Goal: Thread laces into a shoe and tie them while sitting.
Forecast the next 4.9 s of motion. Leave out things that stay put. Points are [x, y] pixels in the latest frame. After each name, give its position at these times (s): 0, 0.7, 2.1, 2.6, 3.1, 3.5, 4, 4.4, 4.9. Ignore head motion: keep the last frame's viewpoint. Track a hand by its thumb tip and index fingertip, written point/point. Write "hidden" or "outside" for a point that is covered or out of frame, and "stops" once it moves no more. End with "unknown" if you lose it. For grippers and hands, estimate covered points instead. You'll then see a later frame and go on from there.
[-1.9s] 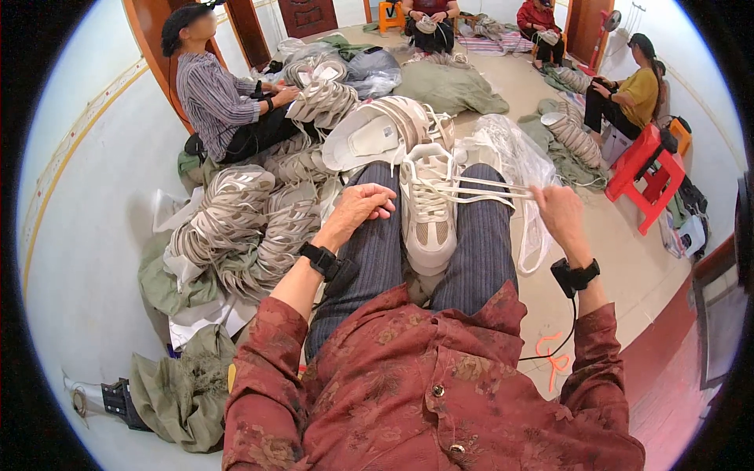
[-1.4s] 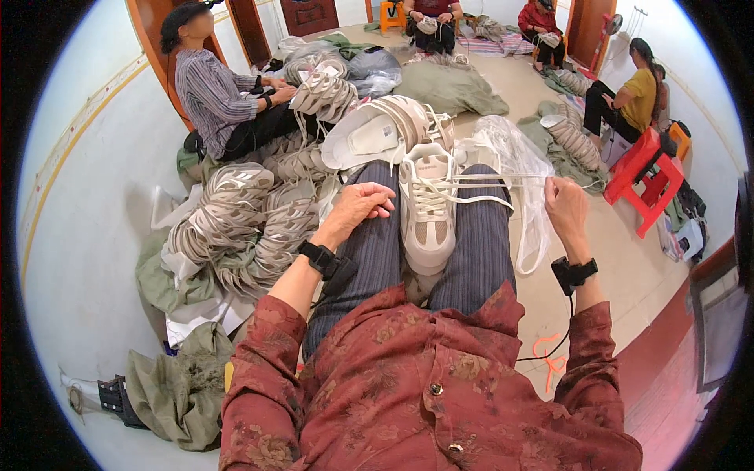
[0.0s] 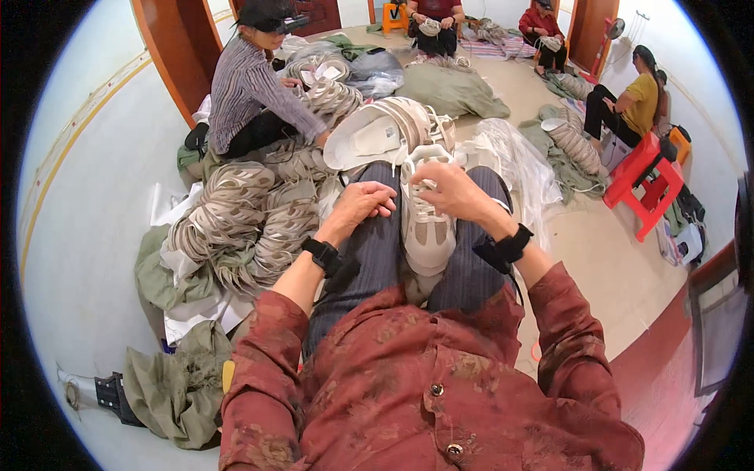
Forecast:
white shoelace: [426, 200] [426, 202] [409, 244] [391, 217] [374, 176] [380, 170] [389, 160] [384, 166] [381, 185]
left hand: [386, 189]/[393, 194] [390, 193]/[396, 199] [402, 183]/[410, 208] [294, 149]/[306, 160] [195, 133]/[213, 135] [201, 112]/[215, 112] [206, 98]/[217, 93] [221, 114]/[233, 109] [254, 156]/[261, 152]
right hand: [421, 194]/[415, 186] [415, 190]/[413, 189] [426, 294]/[420, 288] [447, 244]/[442, 241] [441, 231]/[436, 225] [448, 194]/[445, 181] [456, 151]/[451, 144] [446, 175]/[439, 172] [439, 192]/[436, 189]

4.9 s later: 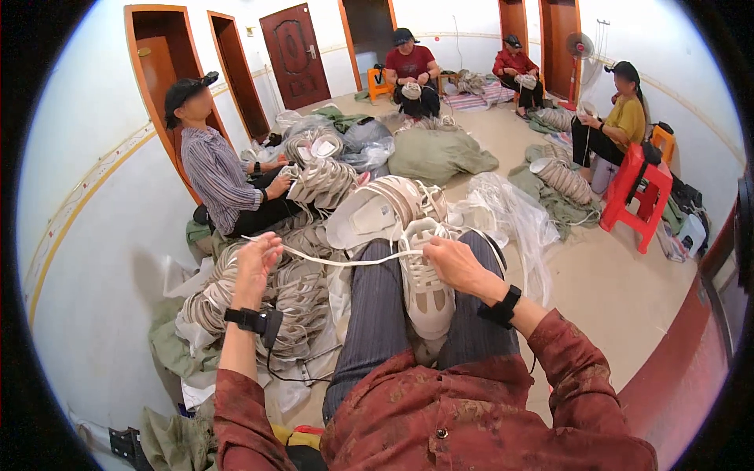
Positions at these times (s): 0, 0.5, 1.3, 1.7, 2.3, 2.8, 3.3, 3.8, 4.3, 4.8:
white shoelace: [383, 259] [394, 260] [470, 267] [441, 262] [426, 270] [423, 271] [420, 269] [425, 271] [420, 269] [417, 266]
left hand: [265, 239]/[271, 234] [305, 266]/[306, 256] [363, 281]/[372, 284] [384, 275]/[392, 278] [383, 270]/[391, 275] unknown
right hand: [436, 259]/[434, 257] [446, 278]/[441, 271] [520, 266]/[521, 253] [455, 256]/[458, 253] [435, 272]/[431, 266] [421, 280]/[415, 271] [419, 278]/[417, 271] [439, 272]/[436, 272] [430, 278]/[425, 271] [415, 274]/[413, 272]

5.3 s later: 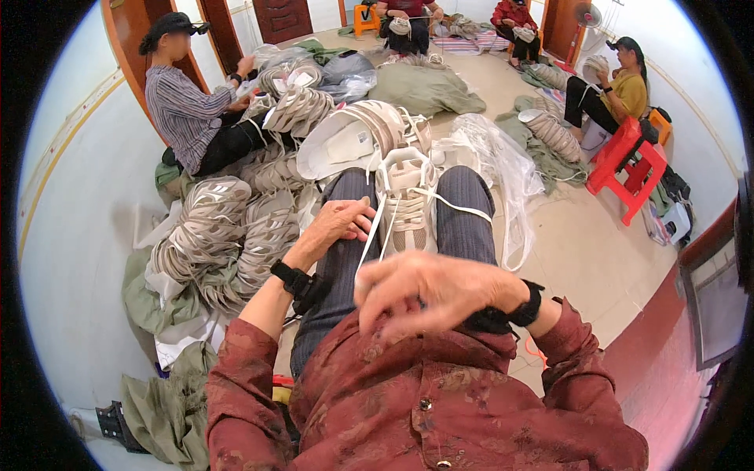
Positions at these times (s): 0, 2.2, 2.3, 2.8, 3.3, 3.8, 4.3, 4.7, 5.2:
white shoelace: [386, 224] [391, 193] [389, 194] [420, 230] [423, 244] [379, 246] [360, 189] [366, 198] [418, 223]
left hand: [366, 199]/[375, 216] [356, 227]/[365, 229] [360, 229]/[369, 230] [391, 209]/[398, 227] [388, 203]/[394, 221] [189, 112]/[204, 105] [153, 161]/[161, 156] [229, 191]/[237, 183] [322, 203]/[322, 187]
right hand: [394, 338]/[382, 331] [410, 211]/[409, 210] [411, 214]/[409, 214] [436, 361]/[430, 357] [418, 352]/[413, 345] [434, 236]/[428, 236] [425, 217]/[417, 208] [422, 200]/[416, 195] [410, 317]/[407, 311]

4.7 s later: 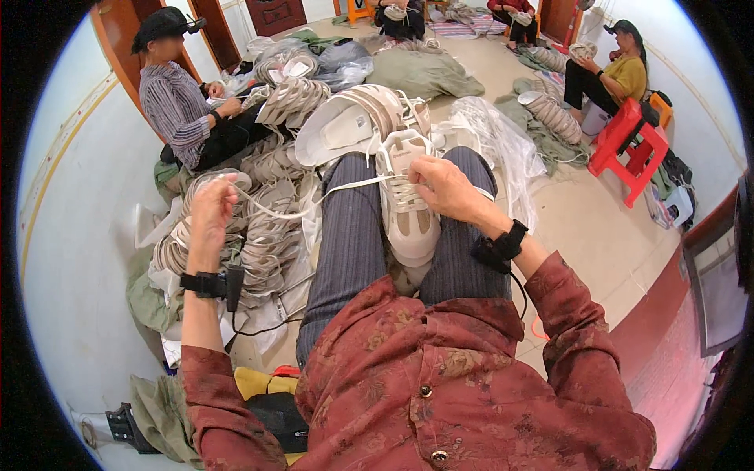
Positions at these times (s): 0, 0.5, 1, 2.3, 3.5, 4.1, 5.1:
white shoelace: [365, 183] [419, 203] [415, 244] [382, 223] [416, 233] [404, 237] [377, 199]
left hand: [227, 183]/[234, 175] [321, 189]/[320, 173] [431, 210]/[410, 220] [373, 268]/[375, 267] [369, 205]/[382, 227] [342, 176]/[357, 199] [248, 232]/[253, 236]
right hand: [422, 182]/[416, 177] [415, 300]/[412, 294] [401, 429]/[403, 411] [407, 196]/[402, 189] [392, 424]/[383, 418] [381, 378]/[377, 366] [420, 207]/[418, 202]

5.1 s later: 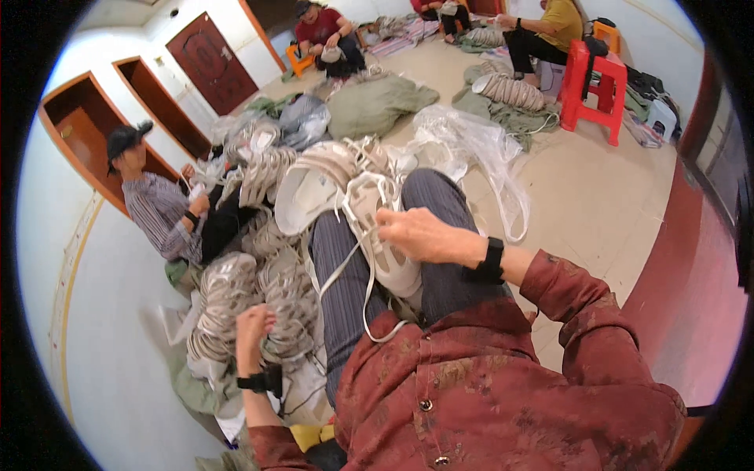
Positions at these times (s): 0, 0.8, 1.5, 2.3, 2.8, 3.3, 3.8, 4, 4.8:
white shoelace: [360, 245] [366, 247] [425, 212] [386, 229] [390, 230] [394, 229] [399, 229] [387, 232] [391, 231]
left hand: [262, 307]/[269, 308] [358, 267]/[367, 265] [354, 268]/[363, 265] [358, 267]/[366, 264] [357, 268]/[366, 265] [357, 268]/[365, 265] [351, 283]/[361, 270] [196, 387]/[204, 372] [252, 308]/[276, 289]
right hand: [398, 241]/[394, 236] [392, 255]/[388, 253] [509, 169]/[507, 168] [400, 228]/[399, 218] [405, 223]/[408, 222] [404, 214]/[407, 217] [398, 198]/[399, 197] [385, 195]/[386, 192] [388, 195]/[391, 192]

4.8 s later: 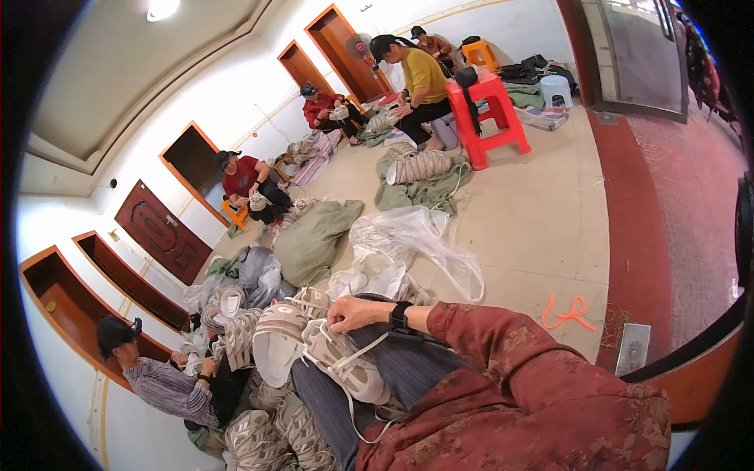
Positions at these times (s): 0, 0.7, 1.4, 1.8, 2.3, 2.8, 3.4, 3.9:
left hand: [244, 448]/[253, 434] [258, 446]/[269, 432] [281, 442]/[296, 424] [294, 442]/[310, 424] [314, 439]/[333, 417] [333, 435]/[357, 413] [350, 419]/[377, 396] outside/[353, 450]
right hand: [335, 330]/[337, 326] [335, 328]/[335, 327] [336, 329]/[336, 326] [335, 329]/[335, 326] [336, 330]/[335, 326] [334, 330]/[333, 327] [335, 328]/[333, 326] [342, 314]/[340, 312]

